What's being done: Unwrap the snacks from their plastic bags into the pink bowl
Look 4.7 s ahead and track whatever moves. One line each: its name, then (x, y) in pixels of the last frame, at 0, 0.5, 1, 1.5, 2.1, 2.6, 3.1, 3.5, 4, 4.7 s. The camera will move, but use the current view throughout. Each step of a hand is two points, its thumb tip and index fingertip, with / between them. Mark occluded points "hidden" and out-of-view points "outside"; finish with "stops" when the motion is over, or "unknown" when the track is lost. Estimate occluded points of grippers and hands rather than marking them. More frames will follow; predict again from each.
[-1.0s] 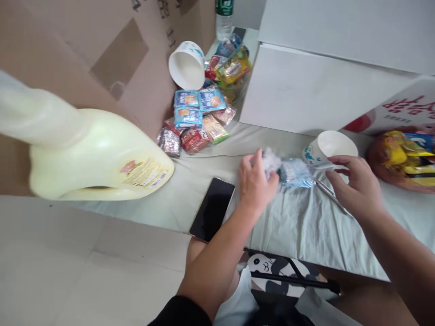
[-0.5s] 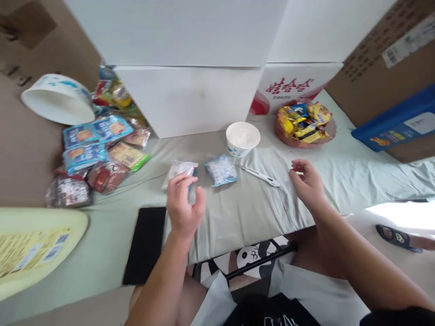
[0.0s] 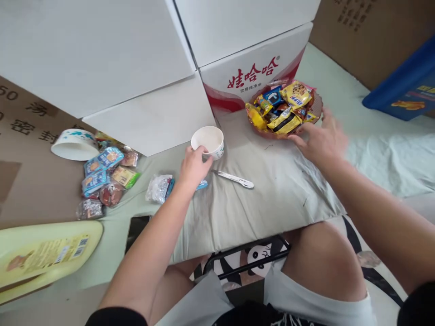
pink bowl of snacks: (284, 110) (325, 100) (347, 71) (313, 49) (313, 49) hidden hidden hidden hidden hidden
yellow snack bag: (110, 134) (110, 134) (110, 134) (110, 134) (110, 134) (110, 134) (110, 134) (110, 132) (97, 124) (77, 113)
left hand: (212, 157)/(210, 151) (250, 147)/(252, 129) (308, 130)/(309, 125) (306, 132)/(307, 127) (276, 158)/(283, 156) (160, 212)/(164, 214) (183, 214)/(183, 215) (169, 216)/(167, 221) (157, 218)/(143, 228) (157, 209)/(159, 213)
right hand: (290, 136)/(298, 136) (324, 132)/(332, 131) (330, 95)/(339, 97) (308, 85)/(317, 66) (288, 164)/(283, 159) (159, 192)/(156, 190) (105, 183)/(101, 183) (124, 156)/(121, 148) unknown

